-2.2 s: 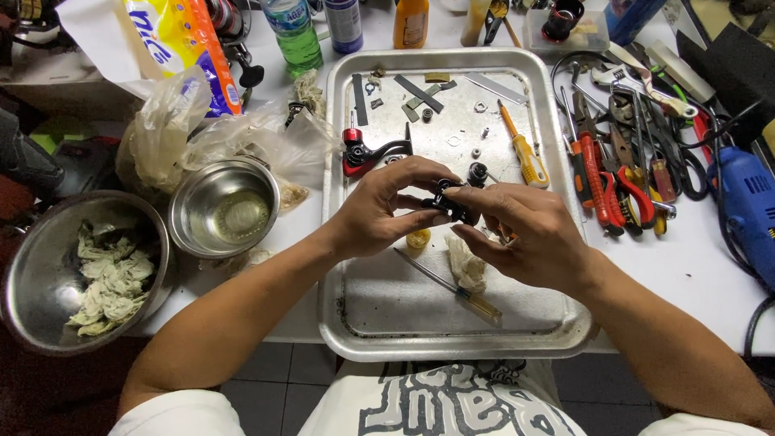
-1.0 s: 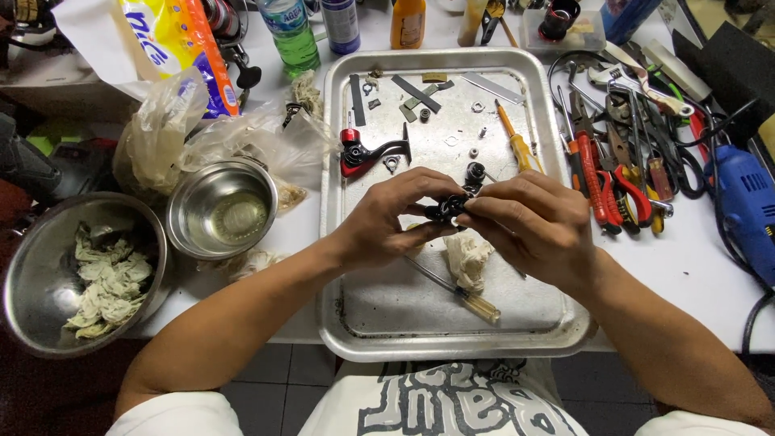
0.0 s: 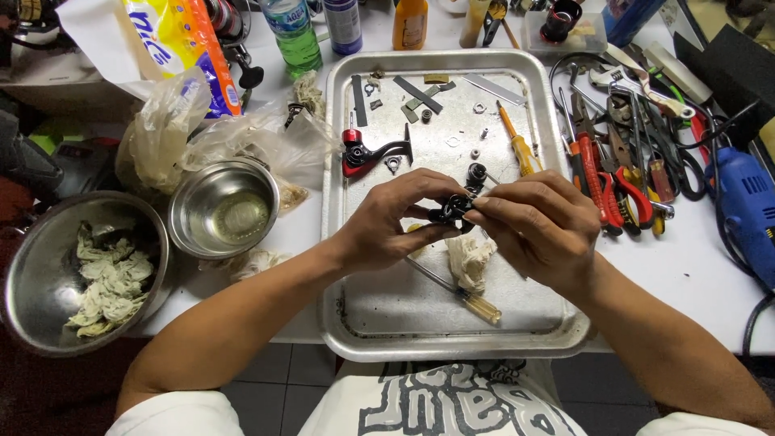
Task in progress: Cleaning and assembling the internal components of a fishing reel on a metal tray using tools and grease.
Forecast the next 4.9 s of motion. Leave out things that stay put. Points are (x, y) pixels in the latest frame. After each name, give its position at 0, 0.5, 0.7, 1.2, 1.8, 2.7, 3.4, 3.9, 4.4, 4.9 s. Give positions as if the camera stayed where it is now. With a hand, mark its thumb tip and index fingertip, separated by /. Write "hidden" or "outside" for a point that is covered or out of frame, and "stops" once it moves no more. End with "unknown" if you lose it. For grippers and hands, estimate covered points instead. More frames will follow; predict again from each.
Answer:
black reel rotor: (454, 210) (450, 208) (451, 207) (452, 206) (449, 205) (451, 203) (448, 208) (446, 201) (435, 195) (430, 197)
left hand: (454, 228)/(466, 188) (453, 226)/(462, 185) (451, 227)/(463, 186) (452, 223)/(461, 183) (454, 223)/(465, 175) (455, 223)/(466, 174) (451, 222)/(462, 185) (450, 220)/(457, 172) (437, 196)/(456, 173) (431, 192)/(458, 183)
right hand: (476, 206)/(469, 203) (470, 201)/(465, 198) (473, 199)/(465, 198) (479, 197)/(470, 198) (482, 205)/(461, 200) (482, 212)/(461, 207) (474, 207)/(459, 205) (469, 207)/(459, 206) (471, 212)/(453, 198) (460, 231)/(444, 198)

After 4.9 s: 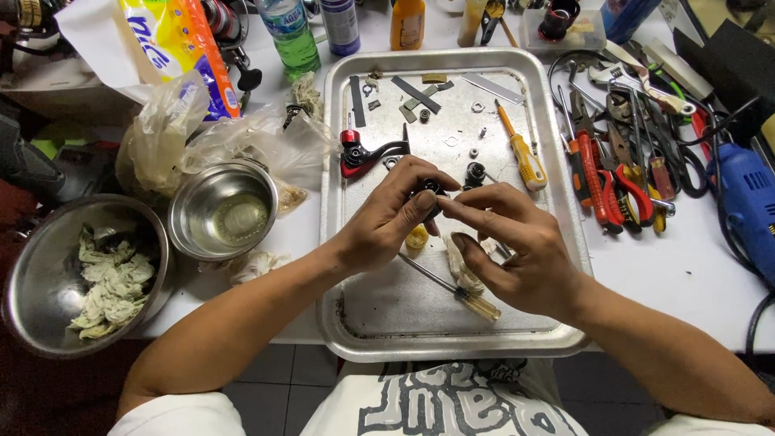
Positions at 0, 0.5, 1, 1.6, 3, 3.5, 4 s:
black reel rotor: (429, 197) (427, 205) (437, 221) (437, 222) (433, 216) (436, 216) (429, 210)
left hand: (429, 192)/(456, 183) (425, 189)/(452, 193) (442, 215)/(466, 214) (448, 241)/(470, 222) (443, 232)/(466, 211) (438, 229)/(468, 217) (425, 219)/(459, 210)
right hand: (459, 231)/(442, 198) (453, 239)/(435, 208) (455, 227)/(451, 214) (454, 231)/(448, 220) unknown

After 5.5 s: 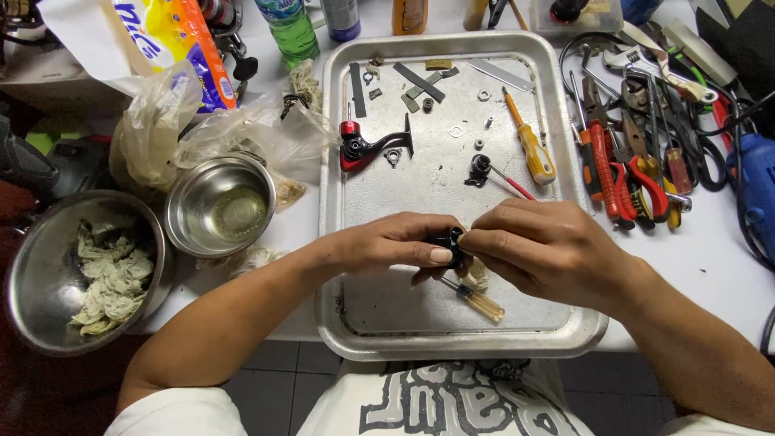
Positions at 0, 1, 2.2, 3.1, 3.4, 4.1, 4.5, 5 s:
black reel rotor: (447, 246) (444, 249) (422, 181) (331, 93) (305, 79) (297, 66) (316, 78) (295, 77)
left hand: (447, 258)/(469, 262) (444, 256)/(462, 265) (420, 189)/(444, 187) (336, 102)/(354, 88) (310, 80)/(326, 67) (307, 76)/(318, 56) (321, 83)/(332, 66) (301, 88)/(316, 62)
right hand: (470, 250)/(463, 238) (472, 255)/(461, 242) (566, 135)/(564, 125) (561, 123)/(557, 106) (558, 118)/(556, 101) (549, 129)/(543, 118) (549, 100)/(545, 90) (501, 123)/(493, 112)

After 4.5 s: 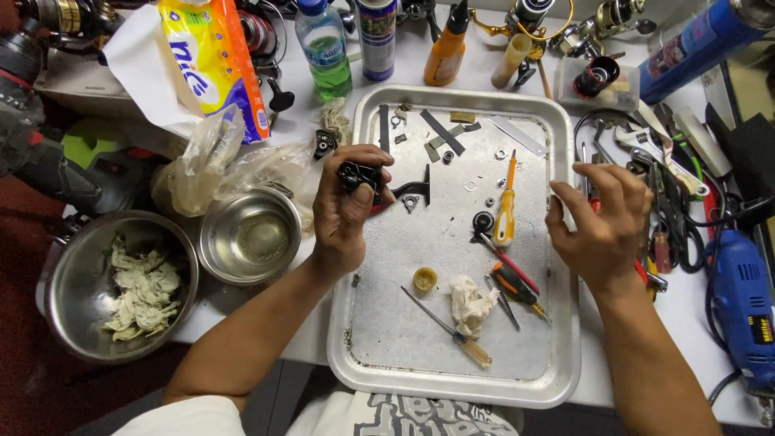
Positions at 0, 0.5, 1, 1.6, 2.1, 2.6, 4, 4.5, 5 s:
black reel rotor: (360, 178) (343, 183) (341, 200) (331, 185) (375, 209) (401, 231) (444, 284) (448, 291) (445, 293)
red and black reel body: (395, 194) (395, 194) (384, 206) (403, 179) (407, 201) stops
left hand: (364, 186)/(375, 165) (348, 198)/(363, 169) (345, 212)/(362, 176) (339, 202)/(358, 169) (382, 226)/(403, 196) (406, 250)/(431, 223) (453, 292)/(467, 269) (454, 297)/(470, 276) (455, 309)/(474, 281)
right hand: (560, 193)/(559, 185) (513, 206)/(508, 198) (410, 200)/(404, 184) (436, 165)/(443, 162) (459, 202)/(456, 193) (460, 226)/(456, 220) (459, 285)/(460, 282) (464, 292)/(465, 292) (465, 295)/(465, 295)

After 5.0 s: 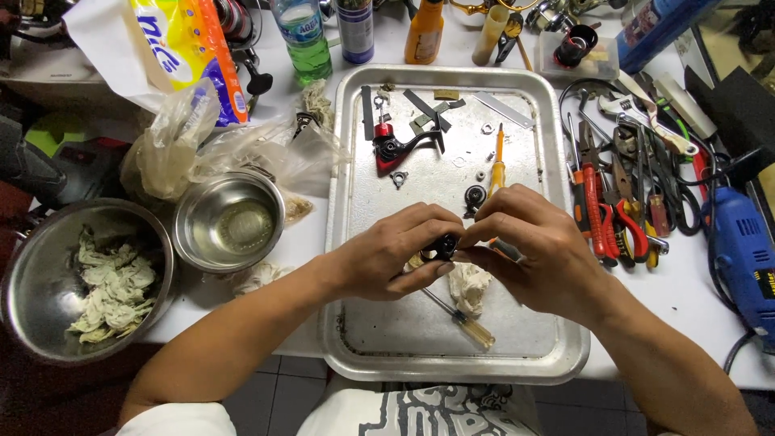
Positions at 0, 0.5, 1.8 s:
left hand: (453, 263)/(470, 233) (448, 281)/(474, 275) (444, 279)/(476, 264)
right hand: (462, 247)/(462, 245) (462, 271)/(463, 234) (464, 262)/(448, 222)

